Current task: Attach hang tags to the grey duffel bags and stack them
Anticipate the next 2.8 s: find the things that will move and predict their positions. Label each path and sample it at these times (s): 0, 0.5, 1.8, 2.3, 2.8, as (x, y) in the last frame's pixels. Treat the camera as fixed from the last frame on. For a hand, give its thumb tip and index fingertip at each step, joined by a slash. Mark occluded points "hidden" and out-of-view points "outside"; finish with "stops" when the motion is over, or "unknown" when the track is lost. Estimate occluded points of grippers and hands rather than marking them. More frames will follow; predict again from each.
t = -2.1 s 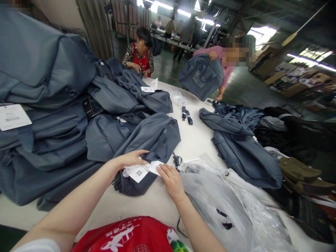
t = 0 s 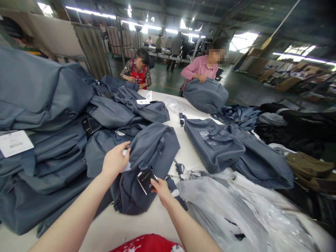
grey duffel bag: (144, 165) (147, 163) (139, 162) (151, 160) (141, 178)
black and white hang tag set: (146, 180) (148, 174) (135, 172) (145, 181) (145, 181)
crumpled white tissue paper: (126, 160) (132, 157) (117, 155) (124, 154) (132, 153)
left hand: (133, 152)/(133, 145) (143, 148)/(140, 151) (127, 152)/(123, 142) (144, 160)/(135, 153) (141, 156)/(138, 158)
right hand: (151, 179)/(150, 181) (151, 174)/(150, 177) (149, 163)/(142, 159) unknown

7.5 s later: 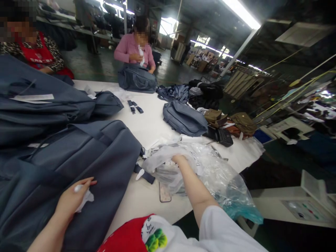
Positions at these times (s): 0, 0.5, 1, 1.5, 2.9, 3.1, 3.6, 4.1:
black and white hang tag set: hidden hidden hidden (162, 195) (87, 215) (84, 220) (94, 207) (105, 213)
crumpled white tissue paper: (84, 197) (83, 199) (82, 201) (100, 217) (61, 221) outside (67, 236) (79, 239)

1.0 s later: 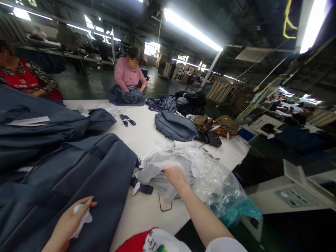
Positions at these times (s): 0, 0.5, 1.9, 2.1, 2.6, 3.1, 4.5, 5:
black and white hang tag set: hidden (160, 193) (92, 222) (89, 228) (97, 216) (108, 220) (104, 230) (94, 240)
crumpled white tissue paper: (82, 218) (103, 227) (69, 230) outside (72, 249) (85, 249) (87, 237) (81, 238)
left hand: (92, 198)/(92, 199) (116, 208)/(119, 201) (92, 212)/(104, 204) (92, 216)/(101, 208) (97, 208)/(103, 202) (103, 208)/(113, 203) (108, 218)/(112, 217) (82, 228)/(89, 212)
right hand: (165, 169)/(162, 169) (164, 167)/(165, 175) (130, 217)/(131, 214) (134, 194)/(138, 194) (133, 185)/(136, 187) (113, 206)/(121, 205) (105, 222)/(101, 195) (102, 227)/(86, 210)

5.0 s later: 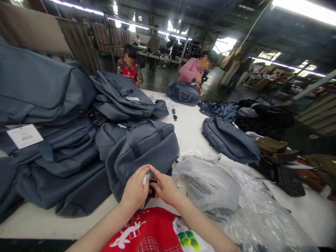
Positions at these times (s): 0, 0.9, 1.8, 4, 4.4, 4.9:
black and white hang tag set: (151, 188) (115, 185) hidden (130, 158) (136, 164) (147, 164)
crumpled white tissue paper: (144, 181) (108, 169) hidden (124, 152) (128, 152) (132, 165)
left hand: (147, 176)/(150, 169) (121, 162)/(124, 166) unknown
right hand: (155, 184)/(150, 166) (134, 142)/(136, 135) unknown

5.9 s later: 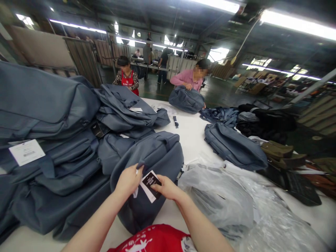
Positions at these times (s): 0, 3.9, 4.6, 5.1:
black and white hang tag set: (151, 185) (109, 90) stops
crumpled white tissue paper: (136, 189) (129, 153) (154, 205) (167, 200)
left hand: (142, 165)/(142, 169) (129, 141)/(133, 141) (155, 199)/(152, 204) (154, 199)/(150, 206)
right hand: (152, 188)/(150, 183) (169, 198)/(169, 200) (171, 182)/(167, 185) (186, 175)/(183, 182)

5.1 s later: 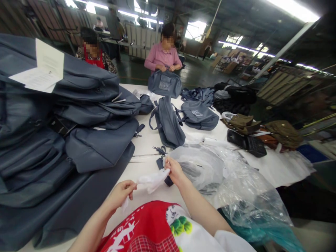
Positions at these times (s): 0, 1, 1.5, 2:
right hand: (167, 155)/(166, 162) (157, 141)/(158, 149) (172, 124)/(177, 124) (172, 107)/(172, 107)

